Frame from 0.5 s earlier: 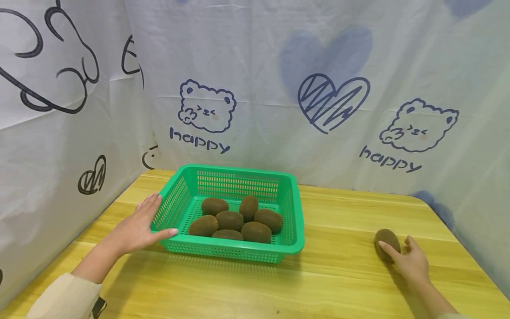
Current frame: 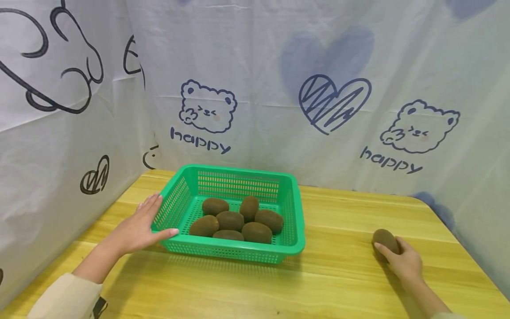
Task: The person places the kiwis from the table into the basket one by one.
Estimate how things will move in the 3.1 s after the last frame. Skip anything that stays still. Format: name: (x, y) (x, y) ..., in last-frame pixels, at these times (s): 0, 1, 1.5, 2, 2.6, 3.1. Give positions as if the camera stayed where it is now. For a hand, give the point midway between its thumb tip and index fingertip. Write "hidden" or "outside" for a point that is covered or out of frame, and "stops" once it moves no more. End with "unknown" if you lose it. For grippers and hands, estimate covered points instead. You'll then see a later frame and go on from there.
brown kiwi: (386, 244) (380, 229) (364, 219) (340, 205) (314, 194) (296, 193)
right hand: (379, 234) (372, 222) (356, 212) (334, 199) (309, 191) (291, 188)

